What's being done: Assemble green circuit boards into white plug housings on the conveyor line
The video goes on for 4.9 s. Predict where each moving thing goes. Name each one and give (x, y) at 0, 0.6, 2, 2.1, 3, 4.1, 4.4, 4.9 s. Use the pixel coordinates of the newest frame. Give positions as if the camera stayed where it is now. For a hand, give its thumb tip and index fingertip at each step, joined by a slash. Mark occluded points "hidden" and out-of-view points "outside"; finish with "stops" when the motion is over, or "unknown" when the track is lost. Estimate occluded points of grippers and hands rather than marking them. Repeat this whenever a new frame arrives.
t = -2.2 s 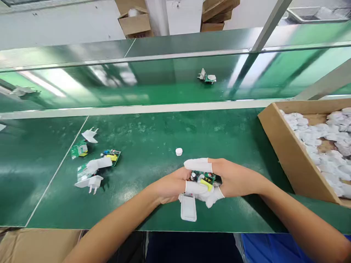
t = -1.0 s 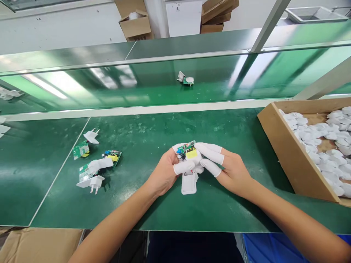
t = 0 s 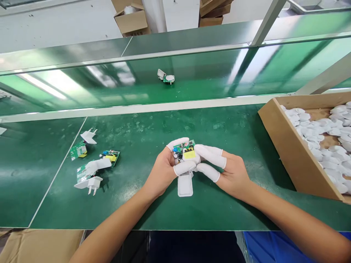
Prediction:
green circuit board with wired white plug: (185, 156) (186, 156) (190, 159) (189, 158) (191, 160) (197, 171) (195, 168) (197, 170)
left hand: (194, 165)/(188, 141) (193, 159)/(192, 142) (192, 161)/(193, 145) (192, 161)/(192, 145) (197, 165)/(202, 154) (209, 187)/(210, 169) (207, 180)/(207, 164) (208, 185)/(207, 165)
right hand: (201, 165)/(193, 149) (204, 164)/(194, 151) (211, 166)/(201, 162) (211, 167)/(202, 162) (195, 172)/(197, 140) (192, 190)/(197, 135) (192, 178)/(196, 137) (193, 180)/(197, 133)

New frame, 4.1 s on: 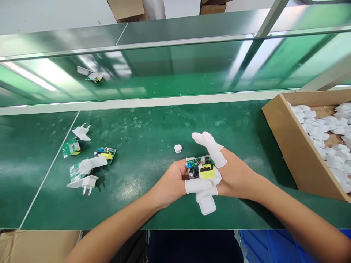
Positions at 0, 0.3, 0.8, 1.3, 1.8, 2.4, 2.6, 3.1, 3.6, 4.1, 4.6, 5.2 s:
green circuit board with wired white plug: (200, 172) (197, 168) (200, 171) (197, 169) (199, 167) (194, 164) (187, 157) (193, 167) (199, 184) stops
left hand: (213, 189)/(214, 170) (211, 181)/(210, 164) (212, 187)/(210, 164) (214, 182)/(205, 162) (210, 178)/(211, 164) (203, 172)/(204, 164) (196, 162)/(199, 157) (206, 173)/(208, 169) (207, 192)/(211, 190) (210, 189)/(215, 187) (208, 207)/(216, 181) (209, 207)/(218, 180)
right hand: (194, 192)/(201, 133) (193, 178)/(198, 135) (195, 180)/(201, 131) (196, 172)/(199, 135) (194, 176)/(209, 127) (194, 175)/(213, 120) (203, 170)/(199, 140) (203, 181)/(190, 153) (209, 206)/(186, 159) (206, 205)/(182, 168) (207, 190)/(189, 177) (211, 191)/(190, 183)

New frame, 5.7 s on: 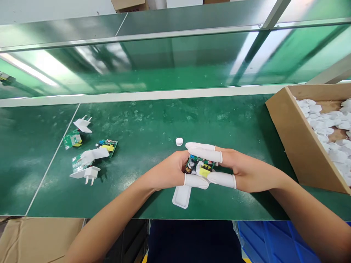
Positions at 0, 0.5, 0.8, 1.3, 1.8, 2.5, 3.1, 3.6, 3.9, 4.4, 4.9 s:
green circuit board with wired white plug: (199, 169) (198, 167) (197, 167) (193, 165) (195, 155) (190, 155) (203, 164) (202, 167) (202, 160) (201, 156) (182, 156)
left hand: (208, 192)/(215, 165) (208, 189)/(213, 161) (209, 191)/(213, 164) (208, 186)/(212, 156) (203, 158)/(205, 141) (203, 153)/(204, 145) (210, 174)/(212, 149) (211, 185)/(216, 148) (208, 161)/(205, 145) (196, 147)/(200, 138) (174, 150)/(186, 136)
right hand: (211, 178)/(187, 157) (210, 179)/(187, 146) (211, 180)/(190, 145) (204, 187)/(186, 144) (200, 168)/(191, 139) (195, 168)/(191, 136) (195, 181)/(194, 131) (197, 175)/(193, 129) (194, 171)/(192, 143) (199, 168)/(200, 136) (200, 161)/(199, 131)

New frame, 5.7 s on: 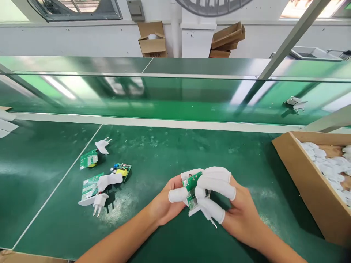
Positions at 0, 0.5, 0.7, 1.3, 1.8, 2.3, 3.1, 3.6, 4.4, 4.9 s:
green circuit board with wired white plug: (195, 191) (196, 188) (197, 188) (200, 188) (201, 198) (203, 204) (199, 197) (193, 193) (195, 195) (192, 197)
small white putty pad: (200, 192) (201, 189) (200, 188) (204, 193) (204, 202) (208, 211) (204, 196) (198, 193) (198, 195) (195, 199)
left hand: (190, 190)/(203, 170) (197, 193)/(203, 171) (195, 195)/(203, 172) (197, 194)/(205, 175) (198, 216)/(208, 181) (203, 242)/(214, 186) (198, 199)/(205, 176) (207, 199)/(204, 179) (204, 201)/(209, 185) (206, 209)/(207, 192)
right hand: (208, 198)/(202, 192) (206, 191)/(198, 187) (205, 200)/(197, 191) (206, 197)/(206, 168) (206, 205)/(201, 161) (207, 219)/(192, 184) (200, 204)/(194, 176) (201, 194)/(197, 176) (200, 199)/(199, 179) (200, 201)/(195, 184)

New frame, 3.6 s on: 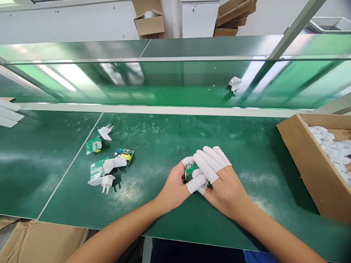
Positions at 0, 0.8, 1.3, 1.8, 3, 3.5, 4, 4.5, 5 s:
green circuit board with wired white plug: (192, 174) (194, 175) (191, 177) (187, 180) (196, 174) (203, 179) (202, 178) (202, 179) (202, 173)
small white putty pad: (197, 174) (197, 175) (194, 179) hidden (197, 172) (200, 180) (198, 177) (202, 179) (202, 173)
left hand: (206, 179)/(203, 161) (203, 180)/(208, 166) (204, 187)/(206, 173) (208, 192)/(201, 184) (204, 179)/(204, 168) (196, 174)/(211, 172) (204, 180)/(211, 169) (195, 174)/(206, 166) (194, 168)/(203, 161)
right hand: (200, 175)/(196, 157) (199, 179)/(197, 160) (200, 181)/(194, 165) (198, 182)/(190, 171) (200, 177)/(198, 155) (198, 179)/(193, 160) (202, 173)/(191, 158) (198, 187)/(191, 154) (196, 176)/(189, 156)

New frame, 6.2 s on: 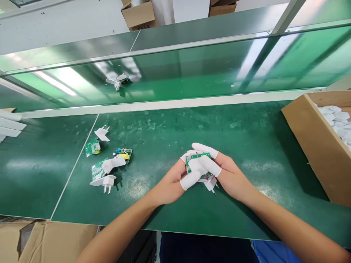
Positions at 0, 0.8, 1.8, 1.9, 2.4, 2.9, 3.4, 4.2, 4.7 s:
small white putty pad: (197, 164) (196, 160) (199, 173) (199, 172) (199, 170) (198, 166) (198, 170) (199, 165) (199, 167)
left hand: (200, 172)/(206, 157) (191, 159)/(199, 151) (194, 166)/(206, 153) (194, 165)/(205, 153) (196, 163)/(203, 156) (194, 163)/(202, 156) (194, 163)/(203, 156) (200, 170)/(205, 158) (197, 164)/(203, 158)
right hand: (200, 158)/(192, 146) (194, 168)/(191, 144) (198, 169)/(188, 161) (198, 169)/(187, 156) (197, 166)/(186, 150) (195, 174)/(187, 147) (198, 163)/(188, 150) (201, 158)/(192, 148) (199, 161)/(188, 150)

